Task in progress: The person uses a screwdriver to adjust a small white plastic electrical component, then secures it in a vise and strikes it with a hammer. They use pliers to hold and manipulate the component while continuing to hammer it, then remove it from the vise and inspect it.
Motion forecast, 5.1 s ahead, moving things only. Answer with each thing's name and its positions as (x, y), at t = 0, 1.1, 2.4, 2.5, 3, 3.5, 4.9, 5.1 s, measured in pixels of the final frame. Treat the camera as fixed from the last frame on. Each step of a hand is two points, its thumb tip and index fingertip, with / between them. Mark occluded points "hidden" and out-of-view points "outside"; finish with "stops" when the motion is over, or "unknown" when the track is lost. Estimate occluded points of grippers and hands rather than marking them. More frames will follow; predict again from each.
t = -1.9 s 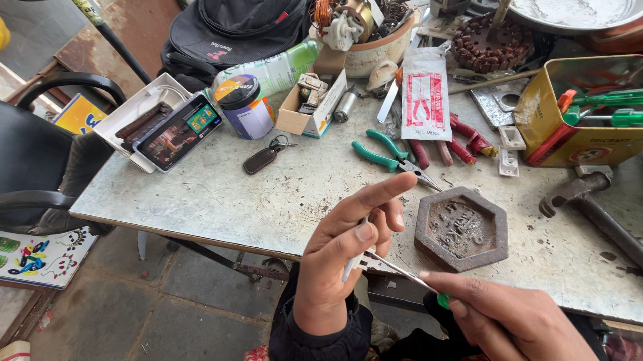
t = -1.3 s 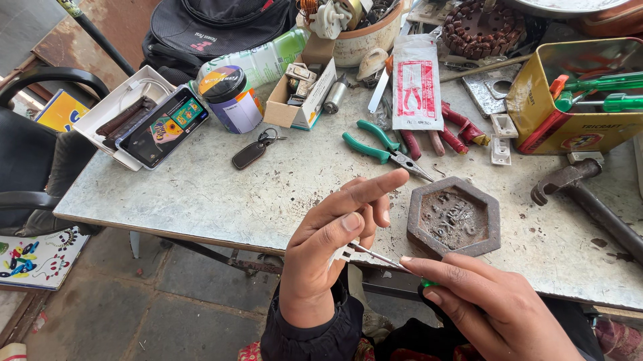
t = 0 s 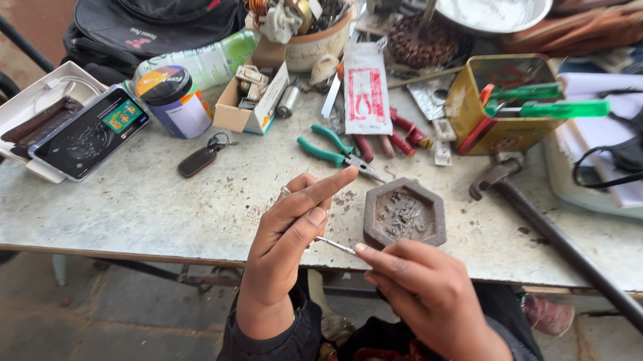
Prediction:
green-handled screwdriver: (352, 252) (380, 222) (394, 227) (389, 231) (385, 231) (387, 231) stops
small white plastic electrical switch: (310, 241) hidden (295, 193) (298, 195) (310, 211) (314, 213) (327, 205) (326, 207)
left hand: (318, 217)/(344, 174) (323, 185)/(353, 175) (268, 157)/(330, 134) (273, 162)/(335, 138) (300, 172)/(355, 150) (298, 179)/(343, 142) (314, 165)/(356, 143) (319, 165)/(356, 143)
right hand: (367, 282)/(356, 250) (403, 250)/(395, 228) (410, 254)/(398, 219) (407, 256)/(392, 220) (408, 256)/(385, 220) (411, 254)/(391, 221) (408, 247)/(389, 225) (406, 244)/(388, 225)

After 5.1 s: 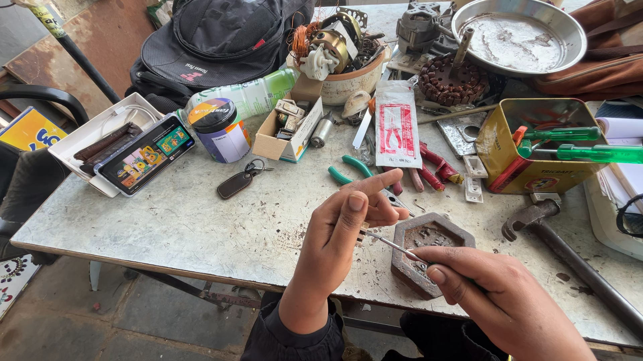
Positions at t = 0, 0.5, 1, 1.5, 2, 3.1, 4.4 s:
green-handled screwdriver: (420, 261) (397, 242) (446, 237) (480, 239) (471, 249) (473, 235) (441, 248)
small white plastic electrical switch: (360, 235) (340, 224) (320, 214) (372, 215) (387, 197) (412, 209) (370, 214)
left hand: (357, 195)/(391, 176) (344, 195)/(381, 183) (302, 180)/(327, 167) (357, 202)/(365, 181) (376, 201)/(370, 160) (406, 222)/(409, 173) (405, 206)/(406, 204)
right hand: (434, 278)/(416, 256) (417, 264)/(401, 237) (445, 250)/(446, 234) (456, 244)/(471, 232) (465, 265)/(484, 261) (476, 246)/(476, 226) (443, 274)/(443, 244)

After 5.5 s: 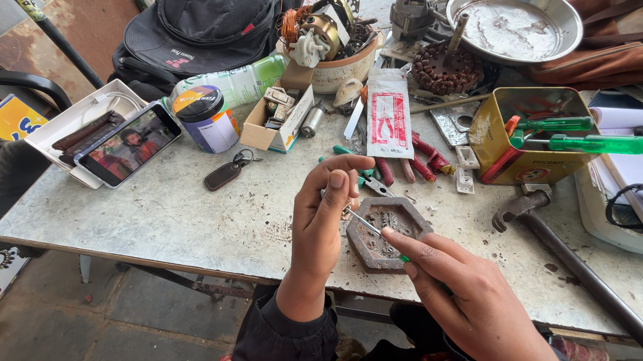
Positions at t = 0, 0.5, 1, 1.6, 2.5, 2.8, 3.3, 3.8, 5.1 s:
green-handled screwdriver: (396, 251) (393, 243) (401, 238) (365, 220) (413, 231) (416, 238) (385, 216) (419, 245) (455, 239)
small white plastic electrical switch: (346, 209) (331, 188) (340, 192) (343, 186) (347, 177) (346, 181) (344, 188) (343, 194) (323, 202)
left hand: (335, 176)/(360, 177) (347, 172)/(366, 154) (356, 171)/(375, 159) (333, 168)/(351, 167) (340, 184)/(366, 146) (355, 182)/(382, 176) (343, 169)/(367, 158) (317, 163)/(373, 162) (284, 175)/(345, 182)
right hand: (412, 275)/(388, 232) (404, 263)/(385, 222) (406, 258)/(390, 226) (389, 251)/(367, 215) (423, 244)/(409, 219) (417, 257)/(407, 228) (409, 240)/(390, 216) (421, 262)/(407, 226) (448, 262)/(443, 221)

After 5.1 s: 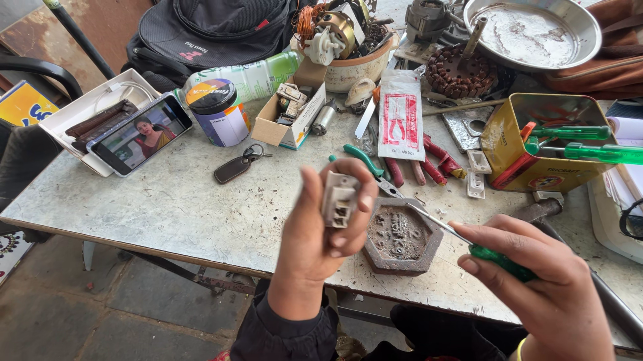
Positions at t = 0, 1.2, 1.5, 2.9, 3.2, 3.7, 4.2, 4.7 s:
green-handled screwdriver: (469, 245) (416, 259) (418, 253) (411, 237) (399, 233) (404, 239) (402, 236) (429, 260)
small white plastic electrical switch: (340, 200) (344, 202) (354, 200) hidden hidden hidden hidden (341, 195)
left hand: (301, 170)/(363, 180) (310, 181)/(359, 175) (332, 176)/(374, 171) (378, 179)/(399, 186) (367, 178)/(388, 186) (355, 178)/(385, 179) (358, 182)/(386, 181) (308, 162)/(360, 164)
right hand: (460, 267)/(457, 225) (416, 276)/(402, 233) (424, 269)/(407, 234) (429, 267)/(415, 231) (416, 261)/(399, 222) (407, 254)/(402, 228) (406, 256)/(399, 220) (434, 284)/(423, 242)

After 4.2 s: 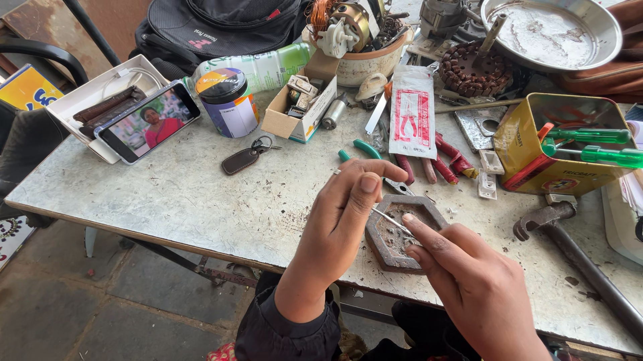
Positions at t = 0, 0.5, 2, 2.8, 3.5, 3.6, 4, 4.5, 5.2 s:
green-handled screwdriver: (411, 234) (439, 258) (434, 256) (403, 228) (402, 245) (399, 246) (397, 243) (409, 242) (422, 241)
small white plastic electrical switch: hidden (351, 190) (374, 203) hidden hidden hidden hidden hidden hidden
left hand: (369, 177)/(397, 177) (317, 156)/(371, 159) (360, 173)/(407, 172) (364, 167)/(396, 168) (359, 169)/(386, 172) (361, 171)/(385, 173) (365, 171)/(389, 176) (368, 170)/(390, 174) (373, 175)/(395, 176)
right hand: (414, 254)/(408, 217) (444, 283)/(433, 240) (436, 277)/(425, 238) (418, 261)/(406, 221) (403, 253)/(380, 230) (405, 251)/(376, 233) (397, 258)/(384, 226) (403, 257)/(397, 219) (413, 251)/(408, 218)

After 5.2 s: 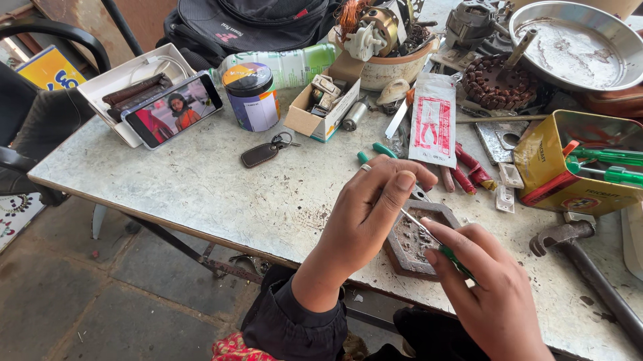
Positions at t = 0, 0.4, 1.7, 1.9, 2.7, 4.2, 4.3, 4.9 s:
green-handled screwdriver: (442, 247) (460, 265) (434, 256) (430, 252) (419, 230) (439, 272) (438, 270) (456, 244)
small white plastic electrical switch: hidden (371, 185) hidden hidden hidden (380, 191) (385, 194) (402, 199)
left hand: (405, 176)/(424, 180) (345, 151)/(397, 153) (404, 177)/(432, 180) (404, 174)/(431, 178) (395, 165)/(418, 167) (351, 156)/(411, 149) (356, 160)/(416, 153) (388, 174)/(426, 155)
right hand: (431, 256)/(430, 224) (446, 278)/(448, 248) (445, 260)/(418, 255) (435, 263)/(417, 247) (420, 251)/(423, 223) (431, 291)/(430, 251) (433, 288)/(428, 248) (458, 260)/(453, 235)

